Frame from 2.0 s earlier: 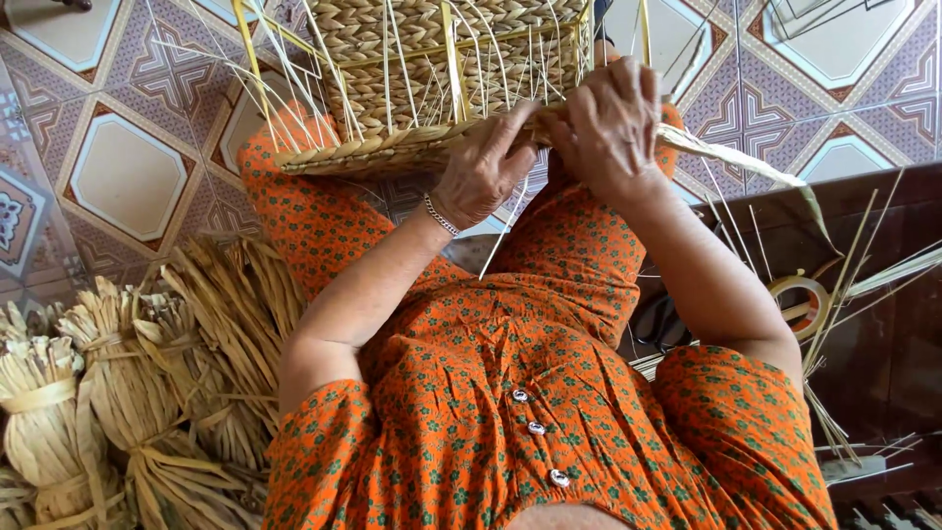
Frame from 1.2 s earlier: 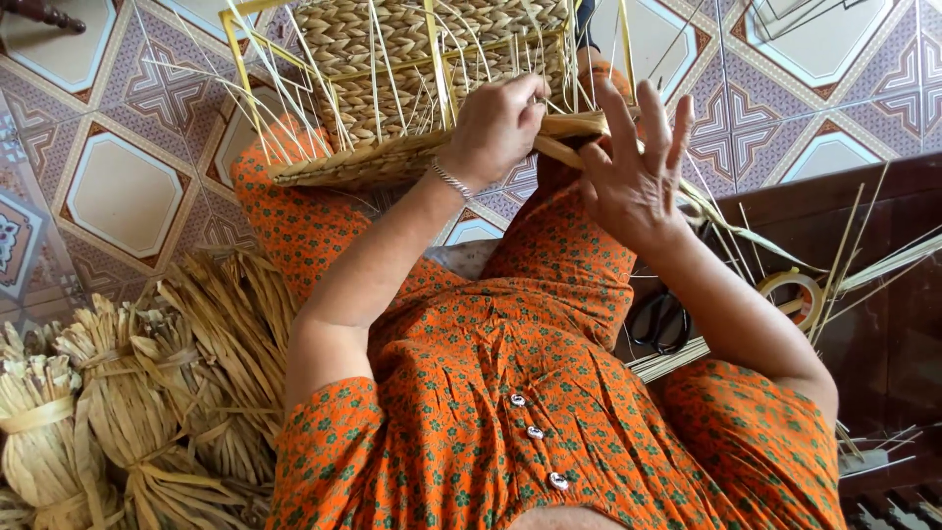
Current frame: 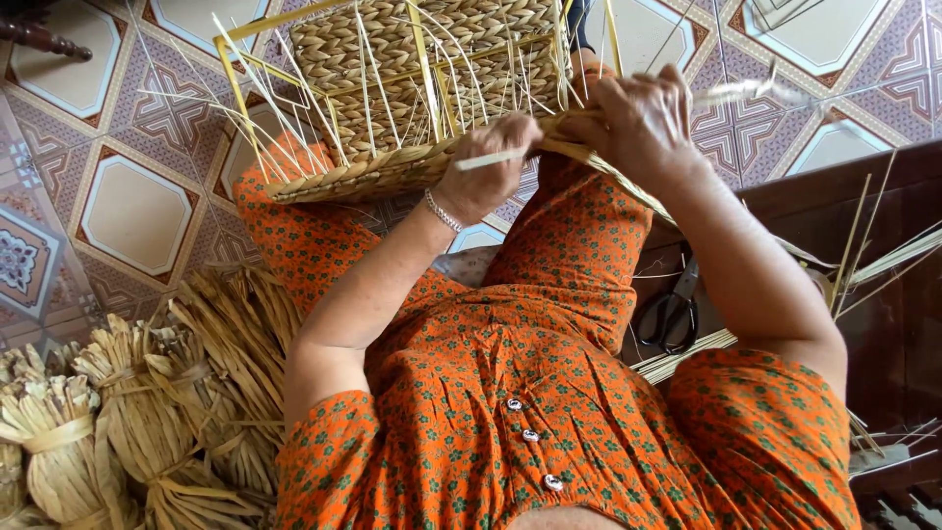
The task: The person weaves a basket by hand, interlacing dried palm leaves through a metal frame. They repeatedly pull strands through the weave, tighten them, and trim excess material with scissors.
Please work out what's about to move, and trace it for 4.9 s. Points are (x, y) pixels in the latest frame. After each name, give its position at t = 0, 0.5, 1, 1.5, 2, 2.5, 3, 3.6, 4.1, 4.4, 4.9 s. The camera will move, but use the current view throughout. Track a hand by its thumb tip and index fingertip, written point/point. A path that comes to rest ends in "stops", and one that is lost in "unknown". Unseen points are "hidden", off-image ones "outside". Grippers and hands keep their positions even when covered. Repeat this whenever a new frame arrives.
twisted dried leaf strand: (589, 121) (607, 127) (575, 123) (592, 114) (588, 132) (594, 129) (602, 125) (624, 134) (593, 131) (600, 140) (636, 157)
left hand: (531, 123)/(533, 129) (535, 92)/(549, 75) (550, 147)/(568, 127) (555, 123)/(557, 114) (551, 94)/(546, 83) (556, 98)/(557, 112) (566, 121)/(591, 94) (592, 115)/(590, 72) (550, 129)/(557, 111) (572, 103)/(565, 85) (577, 85)/(606, 71)
right hand: (558, 127)/(597, 107) (577, 176)/(615, 143) (611, 103)/(621, 107) (605, 102)/(624, 88) (602, 120)/(617, 107) (606, 134)/(614, 129) (621, 129)/(632, 126) (610, 111)/(616, 117) (577, 129)/(618, 124) (614, 134)/(622, 133) (657, 187)/(676, 169)

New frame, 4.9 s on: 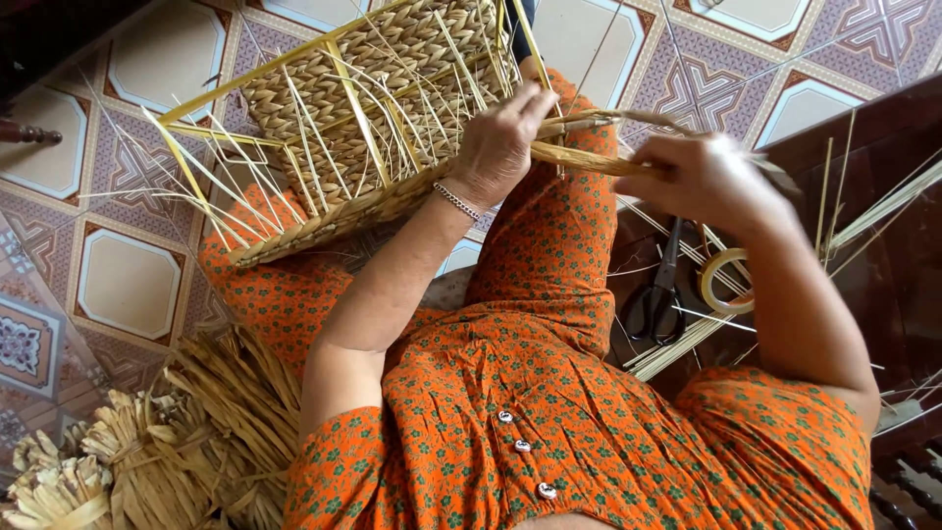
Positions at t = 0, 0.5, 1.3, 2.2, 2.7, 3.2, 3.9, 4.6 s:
woven basket on a yellow metal frame: (371, 130) (374, 129) (382, 130) (383, 132) (381, 136) (346, 139) (341, 155) (320, 195)
twisted dried leaf strand: (596, 162) (653, 88) (553, 41) (603, 116) (667, 136) (592, 81) (468, 186) (350, 282)
left hand: (530, 100)/(553, 84) (562, 142)/(567, 120) (584, 160)/(546, 145) (548, 146)/(549, 144) (571, 113)/(554, 121) (295, 30)/(293, 73) (271, 221)/(232, 209) (314, 277)/(302, 261)
right hand: (620, 188)/(637, 168) (765, 99)/(781, 78) (551, 75)/(539, 79) (649, 68)/(636, 84) (770, 130)/(757, 140) (643, 60)/(635, 58) (600, 137)/(600, 143) (382, 275)/(363, 261)

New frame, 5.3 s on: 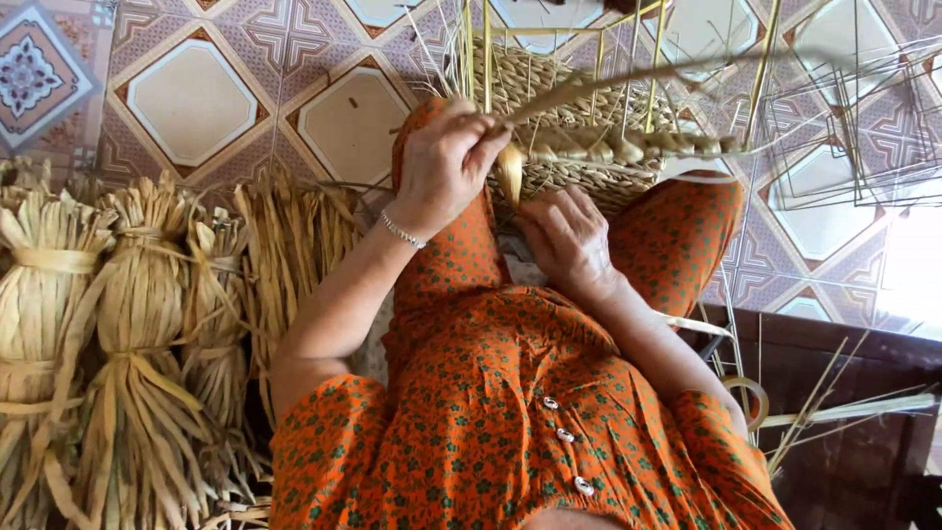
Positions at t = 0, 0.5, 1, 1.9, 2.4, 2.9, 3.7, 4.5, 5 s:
woven basket on a yellow metal frame: (589, 110) (594, 104) (594, 94) (589, 83) (596, 93) (597, 103) (585, 107) (561, 116) (556, 110)
twisted dried leaf strand: (512, 177) (519, 183) (519, 166) (565, 219) (543, 196) (566, 240) (542, 262) (525, 257) (531, 251)
left hand: (506, 131)/(493, 134) (502, 148)/(495, 144) (486, 150)/(488, 138) (531, 157)/(515, 138) (534, 135)/(520, 141) (527, 135)/(502, 150) (485, 156)/(466, 167) (494, 167)/(483, 143) (501, 157)/(493, 148)
right hand: (521, 216)/(526, 207) (532, 218)/(540, 209) (537, 154)/(544, 138) (543, 124)/(558, 118) (560, 212)/(561, 195) (686, 175)/(670, 169) (603, 180)/(603, 183) (537, 86)/(547, 77) (546, 169)/(548, 166)

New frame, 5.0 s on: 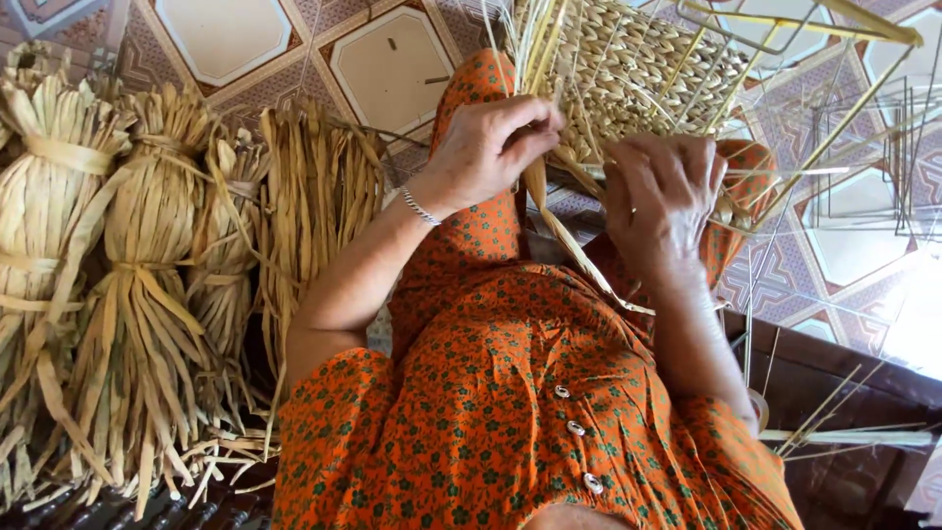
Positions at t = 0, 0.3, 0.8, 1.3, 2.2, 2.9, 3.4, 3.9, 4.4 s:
woven basket on a yellow metal frame: (636, 96) (648, 100) (651, 97) (647, 105) (649, 113) (663, 95) (658, 98) (653, 103) (670, 111)
twisted dried leaf strand: (574, 247) (575, 252) (577, 253) (582, 260) (581, 273) (584, 254) (584, 262) (588, 267) (579, 271)
left hand: (562, 138)/(554, 126) (549, 151)/(546, 140) (530, 126)/(527, 125) (543, 162)/(546, 136) (573, 142)/(555, 141) (534, 132)/(533, 134) (540, 153)/(537, 153) (569, 160)/(560, 164) (566, 155)/(572, 117)
right hand: (607, 160)/(611, 158) (613, 171)/(622, 170) (623, 200)/(624, 194) (661, 220)/(669, 227) (640, 66)/(654, 75) (660, 172)/(676, 166) (666, 188)/(672, 188) (676, 202)/(681, 202) (620, 67)/(630, 78)

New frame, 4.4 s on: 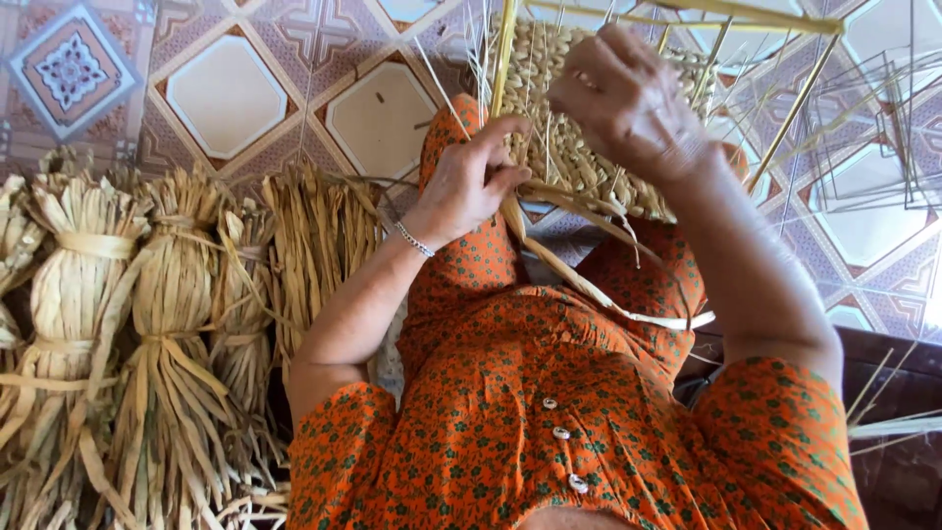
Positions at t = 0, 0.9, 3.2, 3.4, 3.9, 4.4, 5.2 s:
woven basket on a yellow metal frame: (611, 118) (630, 119) (601, 107) (607, 103) (616, 87) (630, 85) (630, 85)
black scissors: (698, 387) hidden (707, 3) outside outside outside outside
twisted dried leaf strand: (574, 280) (603, 253) stops
left hand: (529, 173)/(526, 139) (609, 2)/outside outside outside outside outside (654, 146)/(671, 126)
right hand: (555, 89)/(565, 96) (572, 112)/(568, 112) (678, 135)/(715, 45) (669, 106)/(708, 14) (694, 58)/outside (888, 150)/outside (851, 228)/(915, 198)

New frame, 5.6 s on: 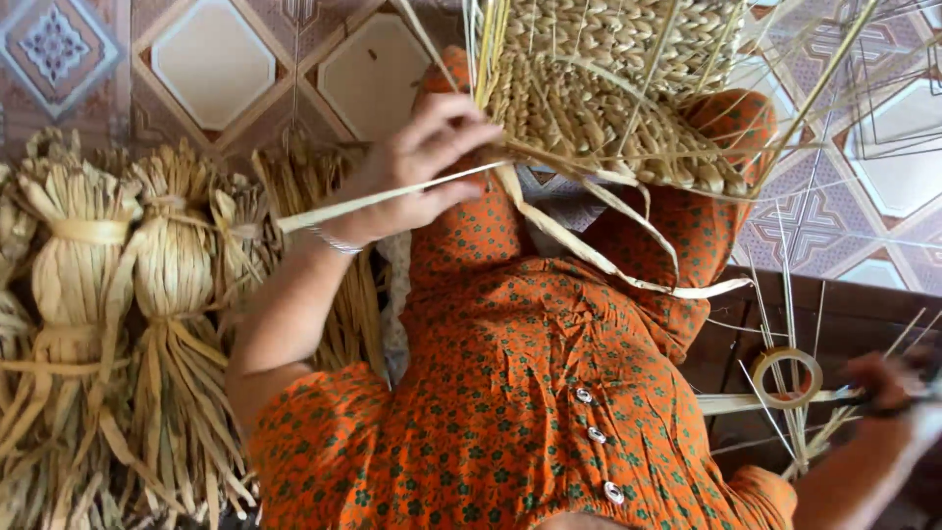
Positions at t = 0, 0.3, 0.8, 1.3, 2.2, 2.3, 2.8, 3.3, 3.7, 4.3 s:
woven basket on a yellow metal frame: (611, 85) (604, 83) (636, 76) (632, 81) (587, 94) (585, 83) (619, 78) (619, 78) (649, 70) (642, 75)
black scissors: (880, 395) (788, 380) (747, 380) stops
twisted dried leaf strand: (586, 253) (586, 253) (586, 253) (586, 253) (540, 215) (542, 211) (580, 223) (613, 234) (613, 234) hidden
long flat dried leaf strand: hidden hidden hidden hidden hidden (359, 304) (396, 264) (703, 238) (681, 295) (724, 188)
left hand: (479, 180)/(492, 131) (517, 146)/(523, 105) (562, 113)/(570, 71) (578, 109)/(556, 106) (368, 260)/(355, 263) (370, 270)/(344, 273) (396, 294)/(376, 291) (501, 173)/(486, 141) (556, 145)/(547, 135) (558, 141)/(558, 141)
right hand: (912, 362)/(914, 362) (766, 372)/(799, 384) (793, 341)/(839, 353) (555, 153)/(550, 143) (546, 155)/(544, 158) (547, 159)/(546, 161) (512, 206)/(508, 193) (924, 175)/(905, 161) (725, 177)/(741, 185) (575, 152)/(593, 146)

